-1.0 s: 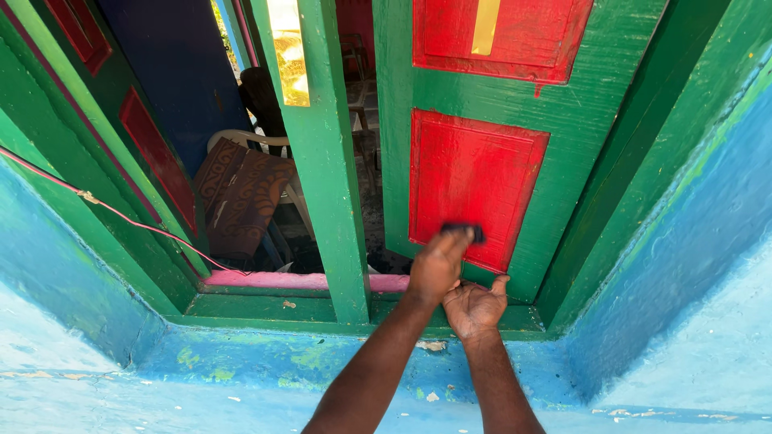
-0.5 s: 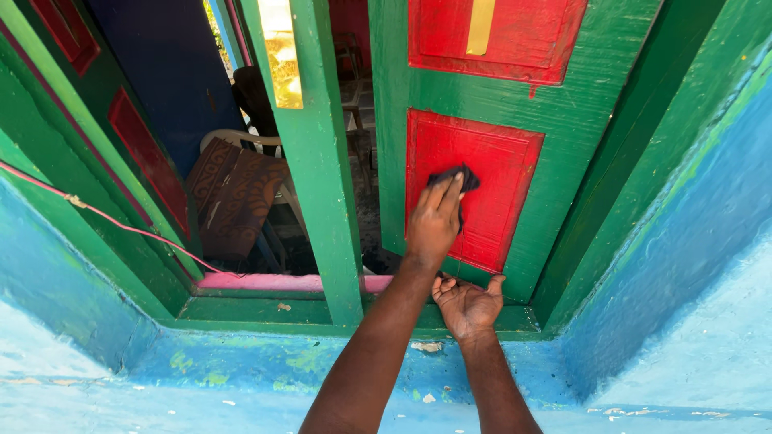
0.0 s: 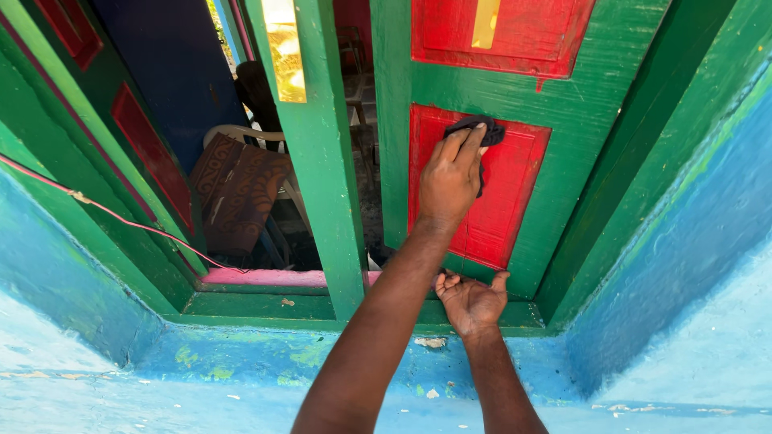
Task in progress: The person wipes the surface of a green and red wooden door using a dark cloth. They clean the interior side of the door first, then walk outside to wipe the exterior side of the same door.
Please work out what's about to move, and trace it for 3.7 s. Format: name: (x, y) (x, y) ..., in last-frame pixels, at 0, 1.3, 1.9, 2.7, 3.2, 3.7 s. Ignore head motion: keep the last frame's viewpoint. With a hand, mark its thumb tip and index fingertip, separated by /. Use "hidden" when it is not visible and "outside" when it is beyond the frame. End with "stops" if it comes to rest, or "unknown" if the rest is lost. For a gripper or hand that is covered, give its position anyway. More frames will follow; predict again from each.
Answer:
dark cloth: (478, 134) (459, 277) (455, 275) (452, 265) (461, 261) (461, 263)
green and red wooden door panel: (496, 129) (495, 135) (497, 135) (515, 134) stops
left hand: (477, 156)/(478, 132) (422, 257)/(432, 259) (404, 238)/(412, 244) (390, 236)/(379, 237) (388, 239)/(375, 243) (400, 242)/(376, 245)
right hand: (512, 272)/(455, 261) (487, 267)/(465, 261) (480, 265)/(462, 264) (458, 276)/(468, 253) (458, 272)/(477, 260) (453, 272)/(477, 261)

